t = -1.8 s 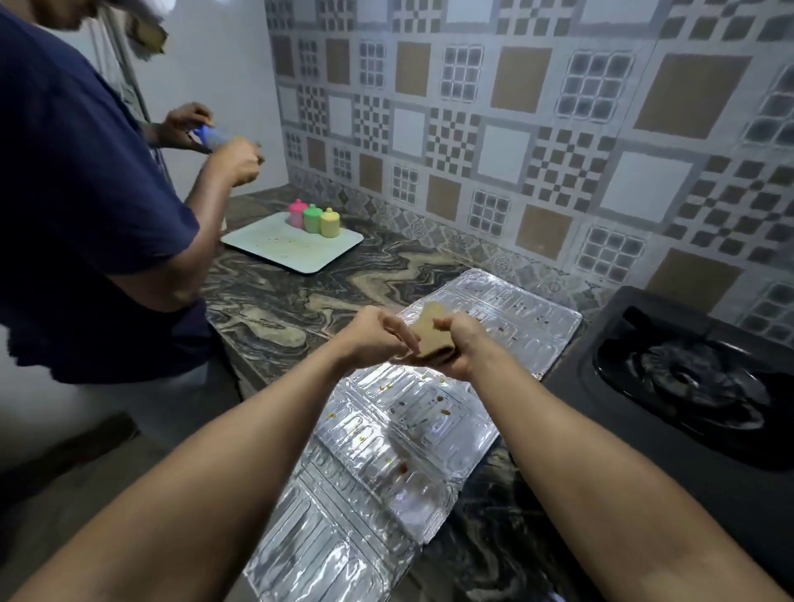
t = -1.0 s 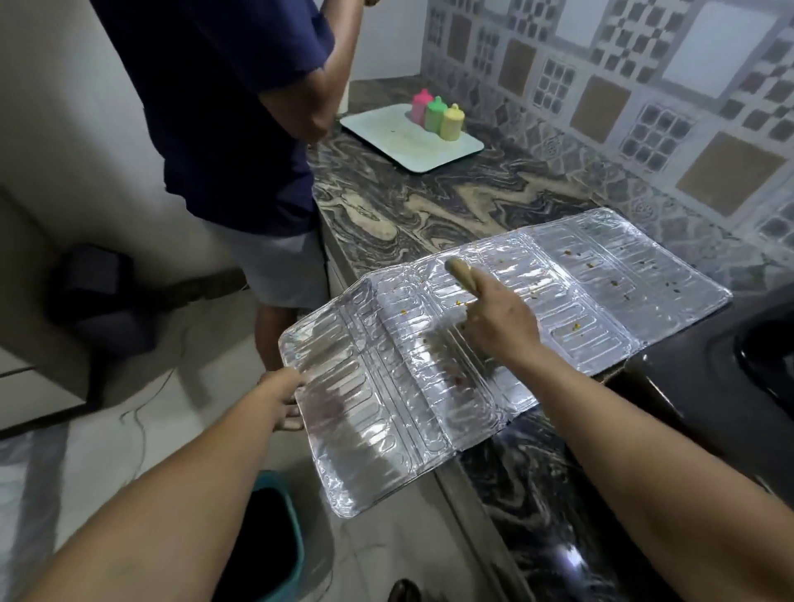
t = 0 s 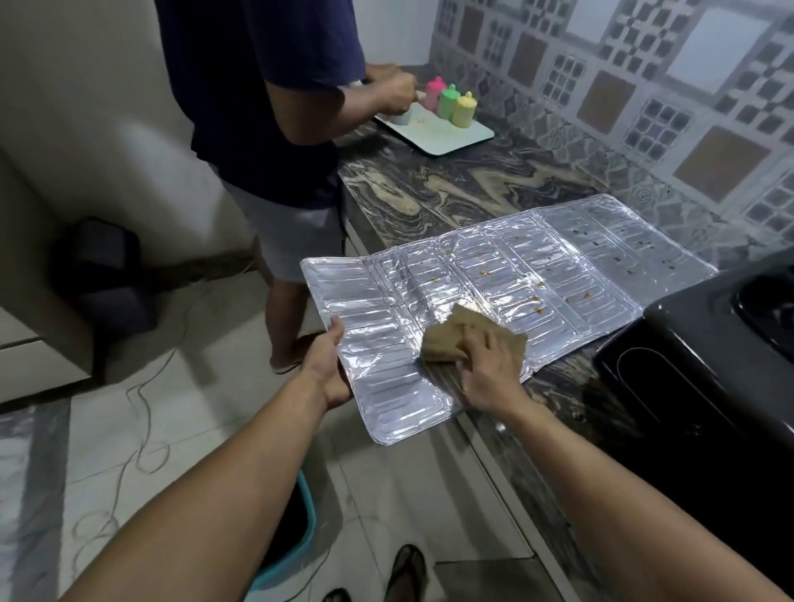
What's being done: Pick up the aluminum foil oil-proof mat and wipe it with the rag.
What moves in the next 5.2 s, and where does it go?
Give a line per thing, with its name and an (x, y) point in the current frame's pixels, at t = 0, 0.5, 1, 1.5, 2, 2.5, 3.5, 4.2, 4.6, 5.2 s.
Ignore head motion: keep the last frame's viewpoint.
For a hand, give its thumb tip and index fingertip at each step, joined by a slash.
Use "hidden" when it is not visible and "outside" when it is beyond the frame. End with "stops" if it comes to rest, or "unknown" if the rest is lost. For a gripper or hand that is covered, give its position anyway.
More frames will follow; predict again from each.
folded brown rag: (471, 340) (460, 352) (464, 363) (420, 340) (454, 318) (395, 304) (374, 290) (360, 277) (384, 303) (441, 266)
left hand: (341, 316)/(379, 328) (340, 301)/(384, 317) (337, 309)/(379, 318) (331, 300)/(381, 311) (328, 303)/(368, 308) (302, 296)/(362, 306) (308, 272)/(352, 285) (307, 273)/(350, 278) (297, 277)/(347, 287) (312, 283)/(323, 292)
right hand: (458, 359)/(458, 343) (464, 344)/(481, 342) (450, 370)/(443, 351) (442, 358)/(422, 337) (423, 321)/(417, 299) (413, 293)/(401, 296) (359, 313)/(347, 293) (338, 283)/(326, 266) (396, 292)/(401, 311) (415, 264)/(411, 252)

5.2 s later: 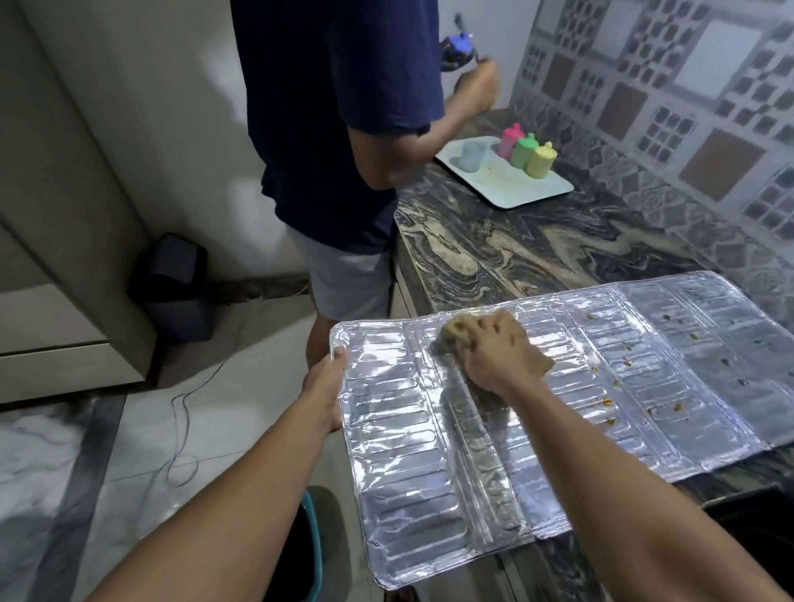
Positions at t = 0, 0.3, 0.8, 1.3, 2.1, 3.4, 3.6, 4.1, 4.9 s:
ribbed aluminum foil oil-proof mat: (573, 391) (566, 383) (573, 382) (576, 385) (558, 393) (544, 382) (537, 384) (522, 388) (529, 394)
folded brown rag: (494, 344) (486, 337) (509, 330) (574, 333) (592, 398) (598, 407) (578, 412) (618, 402) (537, 339)
left hand: (345, 348)/(356, 356) (338, 343)/(348, 350) (454, 357)/(441, 328) (502, 393)/(475, 330) (505, 402)/(472, 330) (496, 389)/(490, 331) (474, 383)/(462, 351) (473, 394)/(465, 328) (473, 373)/(460, 311)
right hand: (464, 339)/(461, 322) (449, 338)/(448, 310) (477, 327)/(476, 303) (537, 320)/(550, 305) (561, 387)/(567, 360) (571, 390)/(588, 367) (547, 396)/(569, 371) (590, 379)/(616, 366) (512, 327)/(523, 307)

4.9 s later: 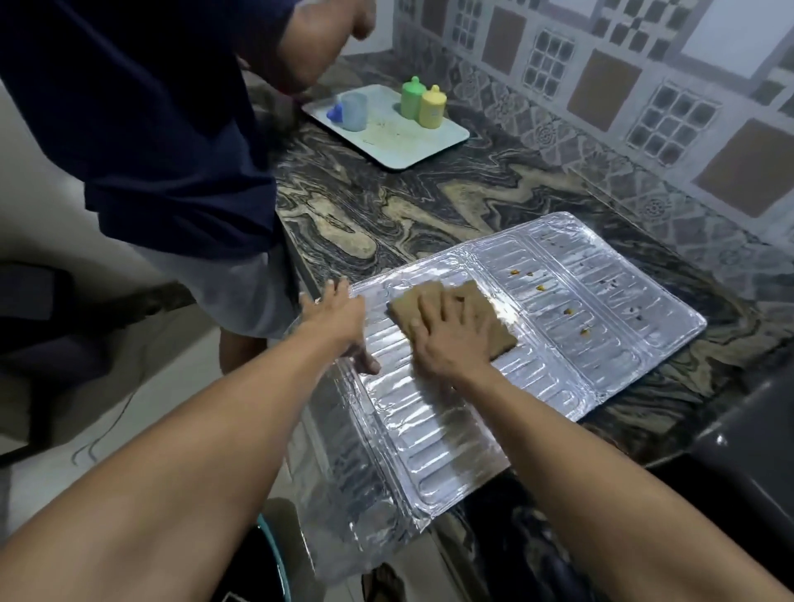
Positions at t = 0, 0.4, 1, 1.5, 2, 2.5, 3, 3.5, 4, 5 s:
ribbed aluminum foil oil-proof mat: (447, 385) (445, 373) (448, 373) (441, 392) (412, 406) (404, 407) (405, 410) (405, 417) (410, 425) (415, 410)
folded brown rag: (449, 318) (475, 282) (505, 272) (508, 324) (469, 330) (556, 363) (517, 339) (545, 359) (570, 363) (477, 289)
left hand: (382, 377)/(360, 305) (378, 372)/(363, 292) (384, 376)/(359, 321) (443, 345)/(407, 279) (409, 366)/(390, 301) (397, 372)/(400, 291) (438, 359)/(420, 278) (439, 368)/(426, 286) (441, 370)/(431, 288) (417, 357)/(404, 288)
right hand: (417, 314)/(428, 286) (439, 271)/(452, 250) (489, 272)/(485, 255) (567, 270)/(572, 267) (457, 340)/(470, 304) (528, 348)/(573, 334) (479, 325)/(505, 301) (503, 342)/(536, 318) (527, 336)/(562, 321) (451, 287)/(452, 261)

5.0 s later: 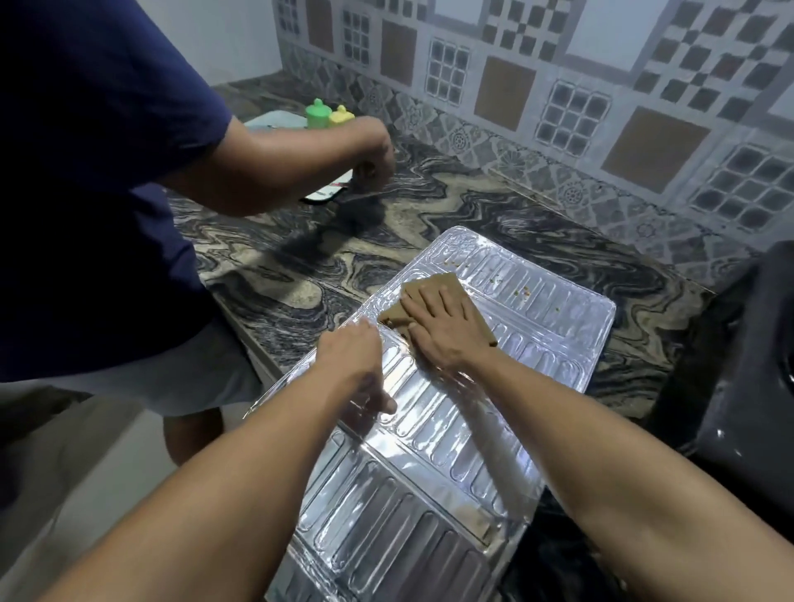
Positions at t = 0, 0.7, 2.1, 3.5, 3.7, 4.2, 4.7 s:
ribbed aluminum foil oil-proof mat: (409, 465) (409, 464) (428, 462) (429, 462) (423, 462) (429, 451) (430, 447)
folded brown rag: (437, 313) (487, 326) (533, 345) (504, 329) (462, 320) (428, 285) (455, 279)
left hand: (398, 408)/(364, 333) (386, 404)/(365, 358) (415, 402)/(385, 310) stops
right hand: (412, 319)/(406, 290) (460, 325)/(472, 300) (497, 334)/(522, 310) (475, 332)/(474, 306) (436, 330)/(431, 304) (404, 295)/(399, 271) (431, 280)/(433, 260)

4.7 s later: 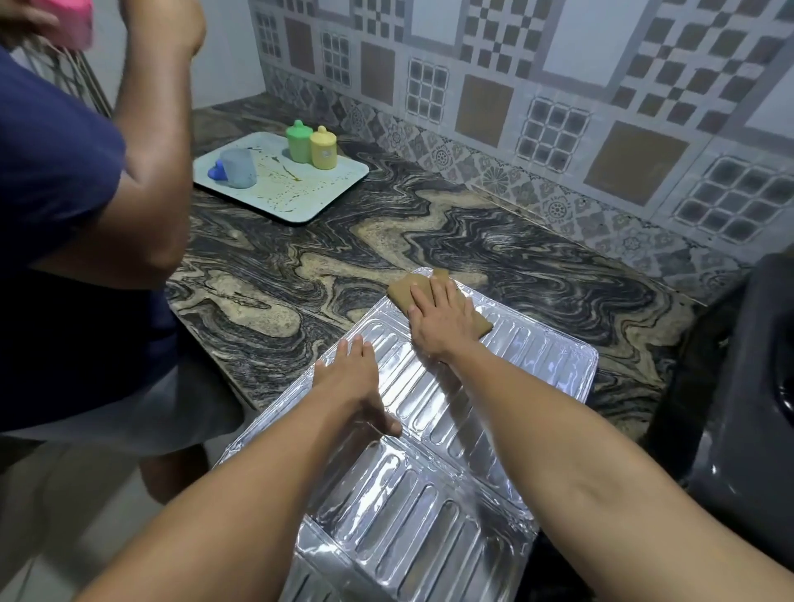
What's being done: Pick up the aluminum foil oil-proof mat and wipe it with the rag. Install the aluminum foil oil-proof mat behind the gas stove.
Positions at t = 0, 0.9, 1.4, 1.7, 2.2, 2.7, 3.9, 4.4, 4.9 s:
ribbed aluminum foil oil-proof mat: (416, 484) (411, 491) (409, 492) (408, 492) (405, 493) (408, 495) (406, 426) (439, 365) (584, 280)
folded brown rag: (437, 304) (553, 357) (587, 398) (496, 383) (592, 446) (630, 478) outside stops
left hand: (398, 432)/(364, 335) (400, 433)/(363, 336) (403, 436)/(364, 337) (401, 432)/(363, 335) (405, 435)/(370, 341) (404, 425)/(337, 329) (471, 229)/(396, 140) (443, 235)/(367, 227) (399, 174)/(357, 142)
right hand: (414, 303)/(417, 282) (521, 344)/(541, 322) (556, 390)/(567, 372) (489, 386)/(488, 352) (550, 426)/(563, 409) (574, 453)/(580, 423) (498, 187)/(417, 151) (639, 32)/(626, 5) outside

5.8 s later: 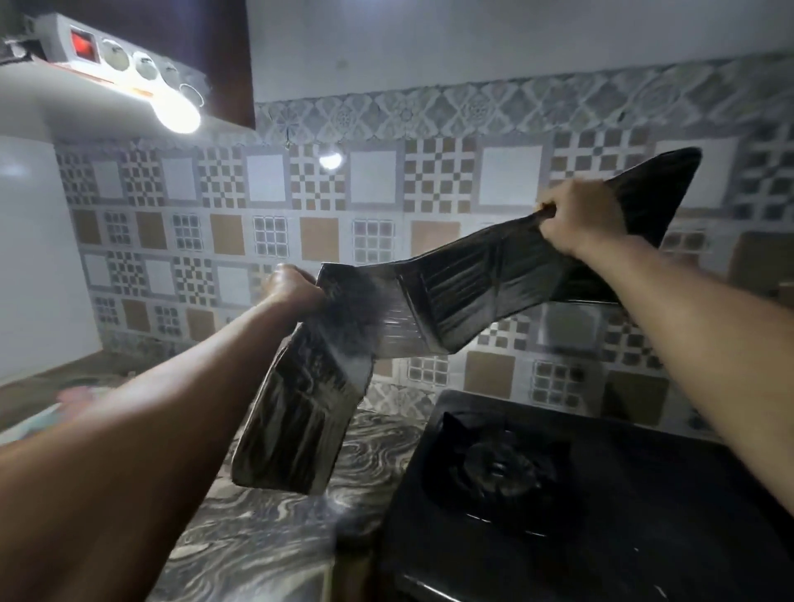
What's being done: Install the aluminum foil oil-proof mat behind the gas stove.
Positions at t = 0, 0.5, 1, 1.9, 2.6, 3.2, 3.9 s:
ribbed aluminum foil oil-proof mat: (428, 308) (511, 292) (553, 332) (546, 362) (538, 362) (530, 361) (520, 366)
left hand: (328, 305)/(324, 298) (389, 310)/(382, 293) (430, 318)/(420, 294) (445, 339)/(435, 339) (460, 344)/(438, 364) (450, 338)/(452, 366) (450, 332)/(454, 360)
right hand: (545, 220)/(538, 213) (571, 226)/(568, 229) (612, 282)/(616, 282) (606, 337)/(620, 338) (572, 333)/(576, 328) (536, 330)/(541, 318) (484, 317)/(485, 321)

